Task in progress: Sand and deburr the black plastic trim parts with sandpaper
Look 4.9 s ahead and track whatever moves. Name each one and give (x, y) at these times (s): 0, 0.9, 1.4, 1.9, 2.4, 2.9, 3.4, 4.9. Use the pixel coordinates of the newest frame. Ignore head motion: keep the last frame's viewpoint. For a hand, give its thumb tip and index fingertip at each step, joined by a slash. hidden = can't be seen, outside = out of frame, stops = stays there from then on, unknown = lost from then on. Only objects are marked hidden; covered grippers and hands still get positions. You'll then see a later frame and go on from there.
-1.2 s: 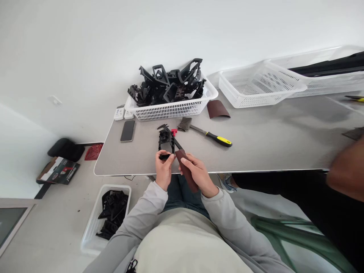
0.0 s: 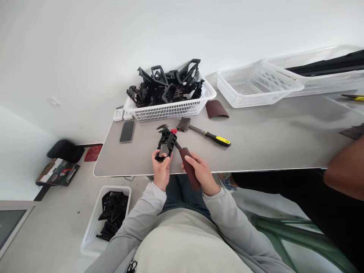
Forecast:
black plastic trim part: (166, 145) (178, 148) (178, 146) (178, 146) (179, 151) (177, 153) (174, 152) (162, 147)
folded reddish-brown sandpaper: (190, 168) (182, 161) (179, 164) (180, 162) (201, 160) (204, 164) (199, 166) (187, 161)
left hand: (170, 157)/(159, 152) (170, 158)/(161, 151) (168, 156)/(161, 151) (167, 155)/(162, 150) (162, 153)/(160, 148) (156, 150)/(157, 148) (160, 150)/(156, 149) (173, 152)/(172, 152)
right hand: (184, 156)/(181, 158) (178, 163)/(172, 160) (177, 165)/(170, 160) (178, 163)/(172, 161) (199, 148)/(197, 145) (201, 149)/(200, 145) (197, 152)/(196, 143) (180, 162)/(180, 154)

